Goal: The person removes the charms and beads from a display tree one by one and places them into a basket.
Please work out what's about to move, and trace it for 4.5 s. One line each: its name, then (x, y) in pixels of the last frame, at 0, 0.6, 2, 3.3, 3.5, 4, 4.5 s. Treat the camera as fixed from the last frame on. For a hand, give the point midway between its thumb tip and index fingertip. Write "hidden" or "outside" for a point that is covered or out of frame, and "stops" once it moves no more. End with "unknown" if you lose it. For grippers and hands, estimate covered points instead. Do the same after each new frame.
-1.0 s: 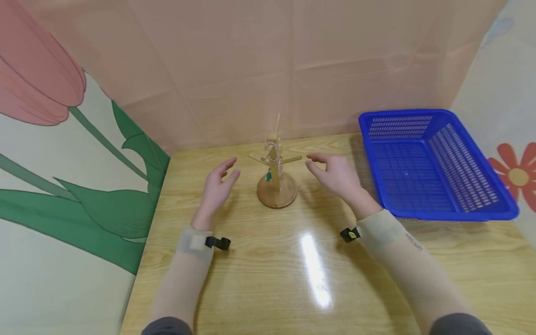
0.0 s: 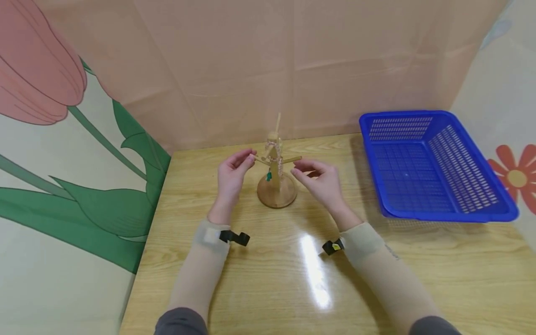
pink bead bracelet with small red charm: (281, 167) (281, 167) (279, 169) (291, 166) (294, 164) (300, 161) (312, 150)
right hand: (304, 167) (300, 172) (290, 169) (300, 161) (303, 159) (311, 155) (325, 143)

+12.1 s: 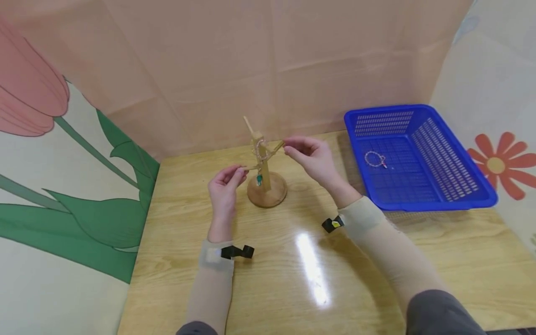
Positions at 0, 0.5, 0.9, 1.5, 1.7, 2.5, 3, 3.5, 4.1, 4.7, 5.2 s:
right hand: (295, 145) (285, 146) (281, 147) (277, 147) (276, 147) (277, 147) (277, 146) (279, 145) (281, 143) (283, 144) (285, 146)

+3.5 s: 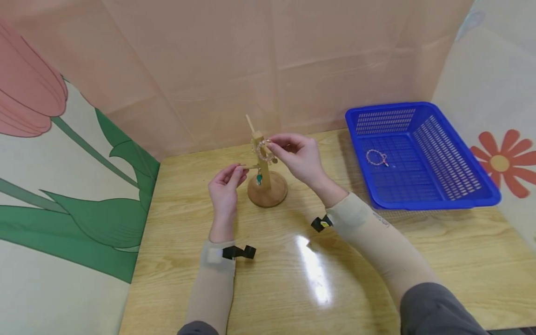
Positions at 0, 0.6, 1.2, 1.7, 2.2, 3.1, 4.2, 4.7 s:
pale bead bracelet with leaf charm: (265, 151) (267, 151) (268, 152) (270, 154) (274, 157) (285, 155) (319, 143) (339, 139)
right hand: (279, 143) (281, 142) (283, 143) (285, 145) (288, 148) (297, 146) (334, 131) (354, 129)

